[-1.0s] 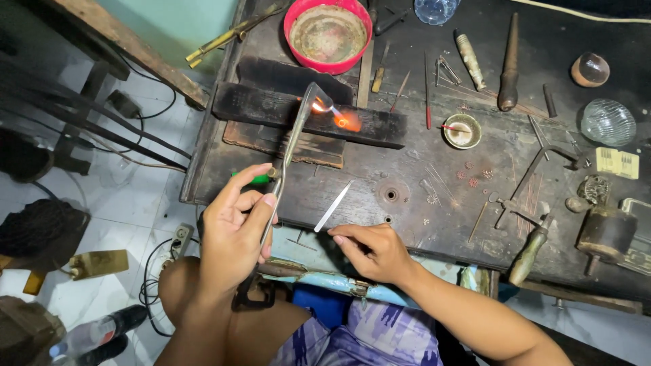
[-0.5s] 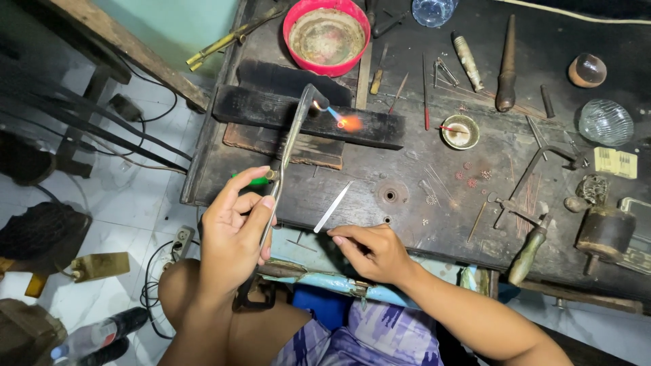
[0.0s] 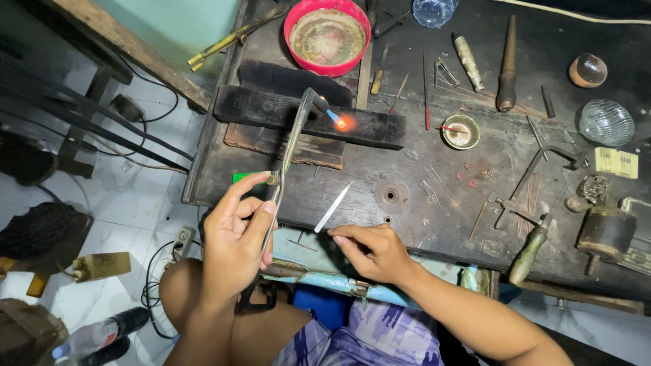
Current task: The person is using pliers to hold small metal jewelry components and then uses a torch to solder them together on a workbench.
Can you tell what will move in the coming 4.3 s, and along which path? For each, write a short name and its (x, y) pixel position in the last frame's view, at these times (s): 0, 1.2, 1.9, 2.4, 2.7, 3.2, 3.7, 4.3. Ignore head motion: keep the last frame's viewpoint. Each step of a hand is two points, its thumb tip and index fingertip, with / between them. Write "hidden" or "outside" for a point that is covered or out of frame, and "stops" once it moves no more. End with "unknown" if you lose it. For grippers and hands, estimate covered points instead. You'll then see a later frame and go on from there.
metal gas soldering torch with black hose: (279, 185) (283, 190) (292, 190) (294, 189) (252, 191) (18, 150) (183, 126) hidden
left hand: (269, 205)/(270, 177) (277, 210)/(277, 181) (285, 211)/(287, 184) (288, 211)/(288, 186) (252, 222)/(240, 197) (17, 148)/(15, 142) (191, 105)/(192, 111) (162, 202)/(165, 206)
right hand: (335, 234)/(328, 234) (338, 239)/(332, 231) (338, 239)/(333, 232) (320, 276)/(321, 265) (310, 289)/(314, 274) (311, 289)/(313, 272) (310, 294)/(320, 267) (361, 308)/(371, 293)

